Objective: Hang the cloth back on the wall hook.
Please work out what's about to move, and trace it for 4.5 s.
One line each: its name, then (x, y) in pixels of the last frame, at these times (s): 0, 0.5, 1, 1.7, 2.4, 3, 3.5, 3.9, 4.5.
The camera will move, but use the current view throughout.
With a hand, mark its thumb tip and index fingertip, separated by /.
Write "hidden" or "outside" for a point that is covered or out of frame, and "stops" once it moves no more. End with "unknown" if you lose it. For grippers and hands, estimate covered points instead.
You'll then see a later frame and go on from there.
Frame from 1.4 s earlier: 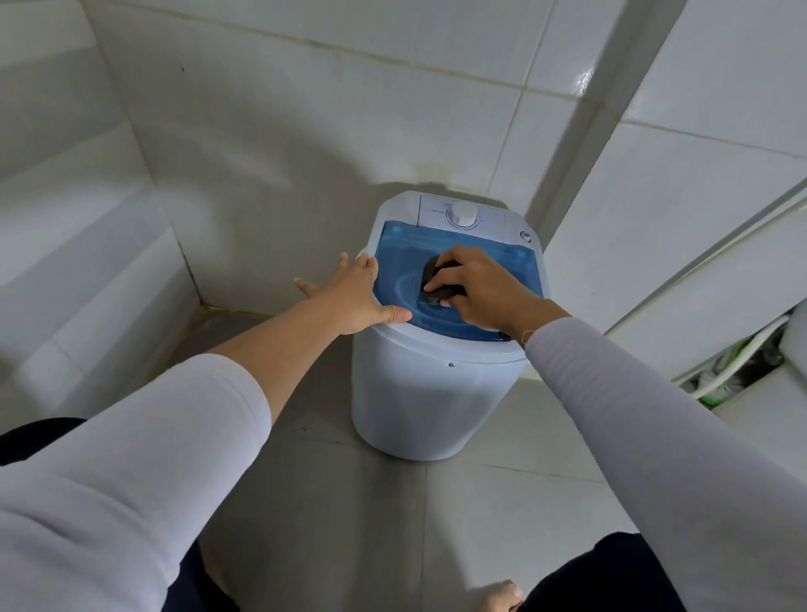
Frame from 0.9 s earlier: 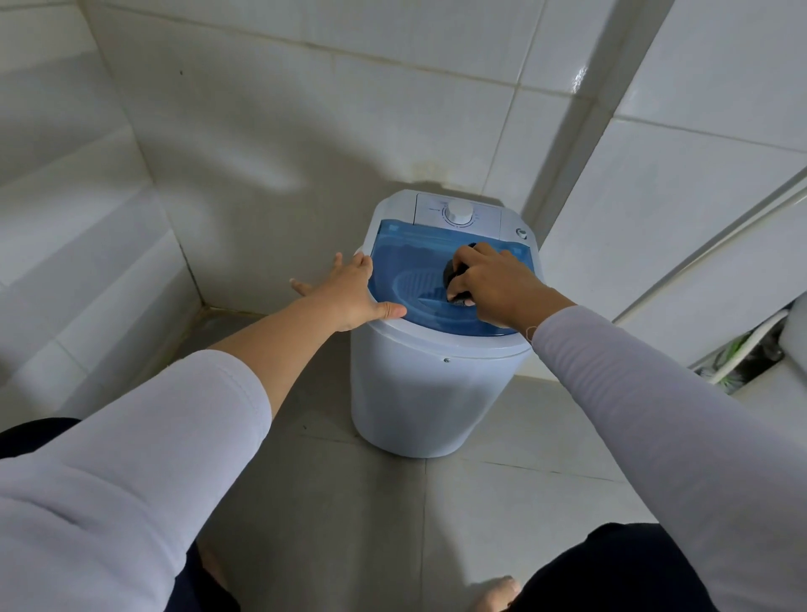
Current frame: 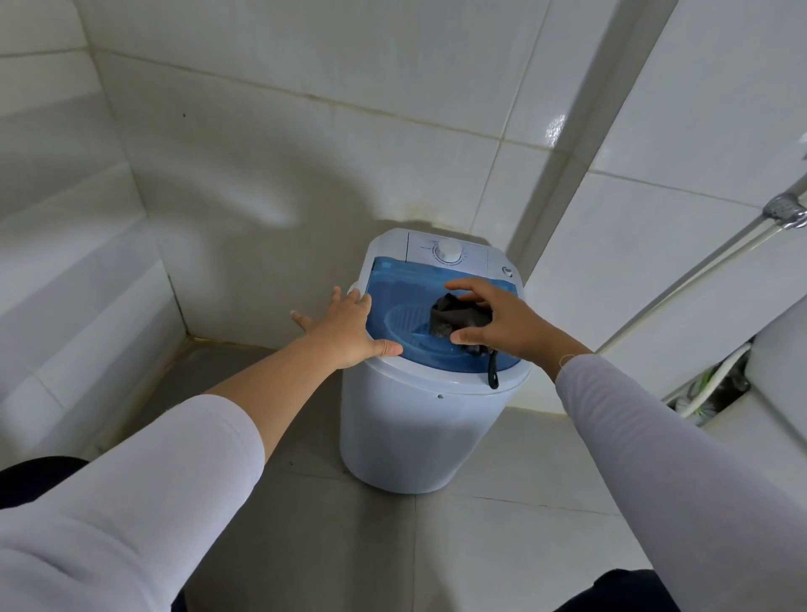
dark gray cloth with loop: (459, 319) (466, 324) (465, 326) (452, 256) (334, 241) (293, 181) (285, 103) outside outside
left hand: (402, 347)/(370, 291) (425, 301)/(434, 294) (439, 296)/(446, 297) (437, 229)/(449, 232) (339, 173)/(331, 177) (287, 155)/(293, 129) (282, 60)/(278, 75) outside outside
right hand: (452, 338)/(443, 290) (493, 286)/(477, 283) (474, 292)/(467, 297) (480, 163)/(474, 176) (405, 168)/(406, 164) (307, 153)/(303, 147) (319, 79)/(310, 72) outside outside

